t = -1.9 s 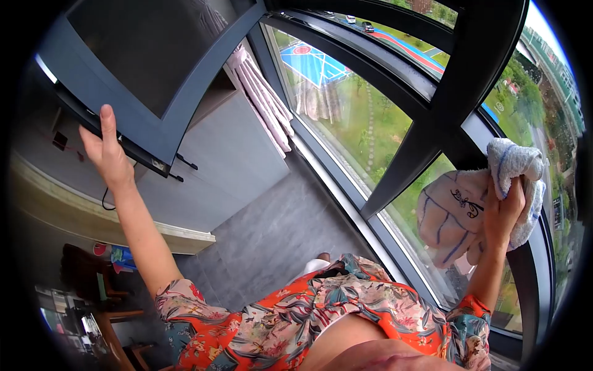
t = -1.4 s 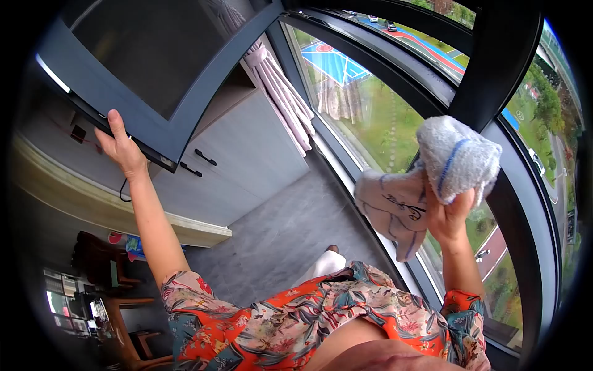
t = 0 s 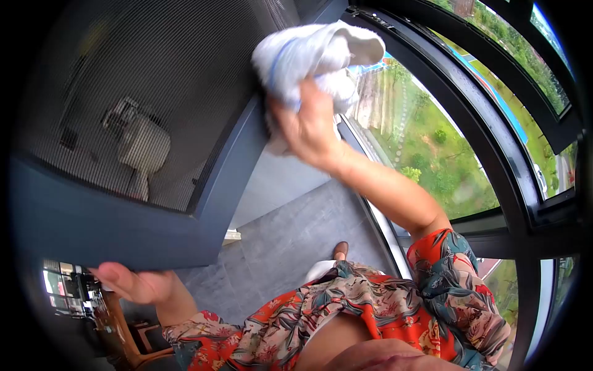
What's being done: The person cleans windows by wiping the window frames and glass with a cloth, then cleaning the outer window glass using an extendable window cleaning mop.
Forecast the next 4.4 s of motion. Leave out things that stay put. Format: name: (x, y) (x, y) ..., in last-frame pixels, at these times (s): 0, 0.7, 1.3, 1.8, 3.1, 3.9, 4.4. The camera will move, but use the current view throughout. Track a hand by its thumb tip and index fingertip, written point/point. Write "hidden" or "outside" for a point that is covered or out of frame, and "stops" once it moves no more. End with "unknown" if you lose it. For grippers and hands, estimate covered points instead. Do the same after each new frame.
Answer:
white towel with blue stripes: (310, 67) (355, 55) (361, 167) (344, 16) (289, 36) stops
grey-framed mesh window screen: (139, 107) (188, 73) (162, 48) stops
left hand: (106, 272)/(79, 246) (133, 189)/(97, 160) (336, 132)/(347, 134) (376, 31)/(379, 30) (297, 7)/(296, 8) (293, 11)/(294, 8) (317, 11)/(324, 9)
right hand: (275, 98)/(276, 75) (359, 16)/(350, 18) (377, 127)/(367, 127) (403, 120)/(398, 114) (424, 173)/(419, 153) (438, 208)/(427, 191) (435, 154)/(426, 127)

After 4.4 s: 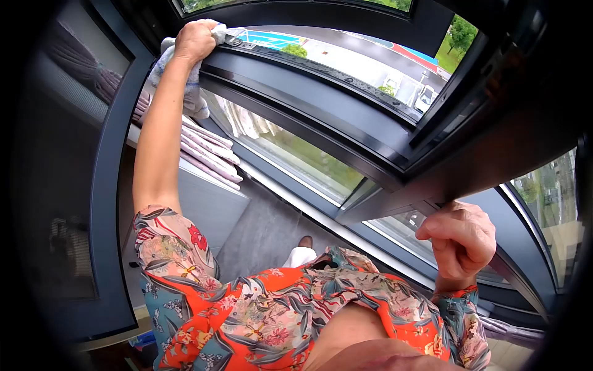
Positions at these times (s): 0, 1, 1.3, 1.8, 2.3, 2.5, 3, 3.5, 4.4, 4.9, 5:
white towel with blue stripes: (190, 74) (236, 79) (204, 67) (317, 34) (315, 28) (295, 28) (327, 69) (373, 86) (250, 51) (271, 37) (313, 46)
left hand: (211, 33)/(218, 26) (256, 22)/(266, 11) (178, 13)/(165, 15) (422, 71)/(427, 66) (353, 65)/(353, 62) (335, 49)/(347, 52) (389, 42)/(410, 44) (414, 68)/(415, 69) (247, 39)/(251, 38) outside (323, 4)/outside
right hand: (432, 230)/(431, 227) (413, 245)/(407, 246) (420, 277)/(414, 282) (432, 287)/(428, 289) (419, 277)/(412, 279) (416, 278)/(411, 277) (424, 306)/(424, 308) (425, 293)/(424, 294) (424, 273)/(422, 273) (421, 272)/(421, 273) (420, 271)/(417, 273)

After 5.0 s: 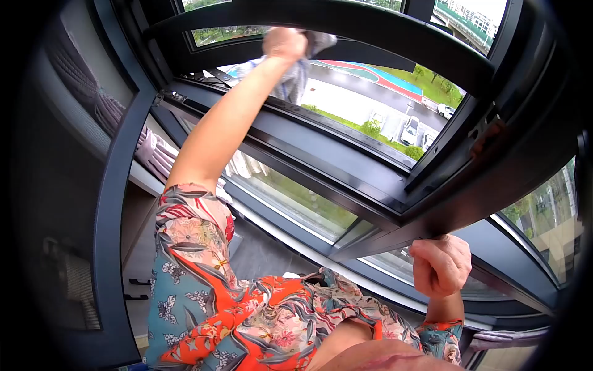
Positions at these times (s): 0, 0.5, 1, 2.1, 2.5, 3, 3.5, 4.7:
white towel with blue stripes: (295, 70) (395, 86) (208, 69) (216, 38) (177, 45) (205, 26) outside outside
left hand: (302, 31)/(300, 29) (385, 46)/(381, 44) (292, 43)/outside outside (171, 5)/(169, 4) outside outside unknown
right hand: (421, 249)/(419, 245) (416, 240)/(413, 236) (412, 251)/(409, 249) (402, 257)/(399, 254) (424, 294)/(419, 294) (418, 256)/(416, 255) (392, 214)/(386, 209) (428, 277)/(425, 279)

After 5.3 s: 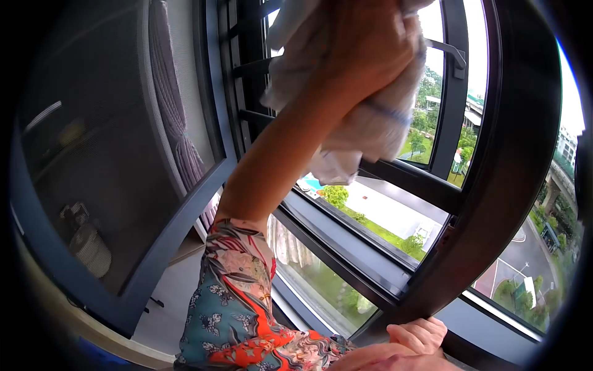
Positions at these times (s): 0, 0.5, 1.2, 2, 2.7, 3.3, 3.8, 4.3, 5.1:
white towel with blue stripes: (366, 107) (320, 65) (280, 40) (245, 27) (298, 5) outside (331, 23) (285, 64) (279, 150)
left hand: outside outside (299, 7)/outside outside unknown
right hand: (394, 337)/(396, 327) (395, 333)/(399, 322) (413, 329)/(419, 324) (425, 324)/(423, 325) unknown

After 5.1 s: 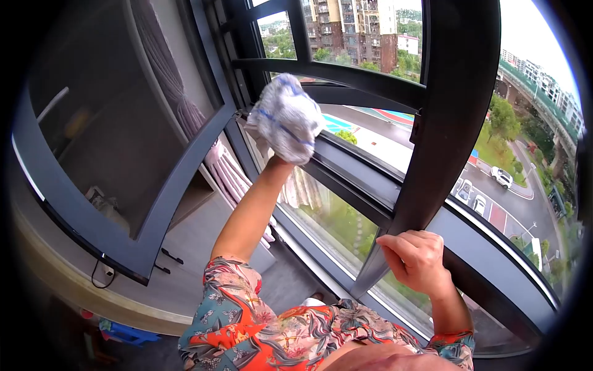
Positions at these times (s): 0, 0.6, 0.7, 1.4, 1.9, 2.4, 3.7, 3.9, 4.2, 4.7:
white towel with blue stripes: (284, 119) (283, 93) (267, 92) (297, 106) (381, 156) (346, 151) (366, 181) (347, 180) (340, 166) (329, 162)
left hand: (317, 120)/(310, 102) (287, 86)/(285, 78) (271, 81)/(269, 74) (285, 72)/(291, 68) (390, 175)/(401, 167) (367, 162)/(379, 155) (366, 208)/(379, 209) (348, 205)/(360, 199) (346, 189)/(353, 180) (325, 186)/(326, 175)
right hand: (391, 245)/(387, 244) (385, 245)/(380, 236) (384, 246)/(379, 236) (416, 295)/(412, 290) (402, 278)/(397, 268) (385, 279)/(378, 264) (381, 256)/(379, 246) (368, 245)/(370, 240) (362, 269)/(365, 267) outside

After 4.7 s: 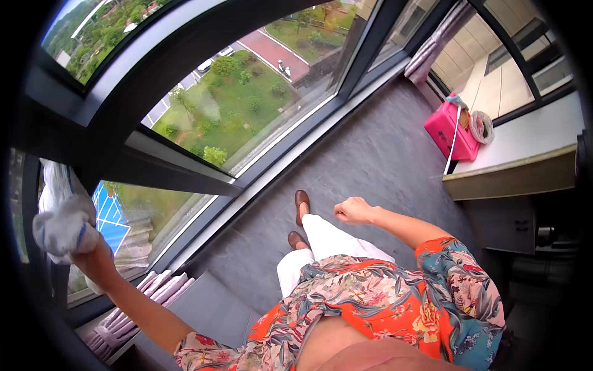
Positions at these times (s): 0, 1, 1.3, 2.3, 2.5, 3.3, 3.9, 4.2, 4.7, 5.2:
white towel with blue stripes: (65, 218) (294, 177) (293, 177) (380, 138) (372, 116) (403, 104) (379, 107) (363, 117) (399, 111) (426, 72)
extendable window mop with blue pad: hidden (422, 110) (422, 110) (422, 110) (422, 110) (422, 110) (422, 110) (419, 106) (428, 102) (416, 73)
left hand: (89, 229)/(79, 225) (267, 173)/(276, 166) (271, 172)/(281, 164) (352, 125)/(349, 122) (366, 108)/(364, 106) (396, 86)/(401, 94) (365, 103)/(370, 110) (370, 115)/(370, 119) (413, 134)/(409, 130) (427, 66)/(426, 68)
right hand: (339, 215)/(337, 215) (307, 211)/(309, 210) (323, 194)/(326, 192) unknown

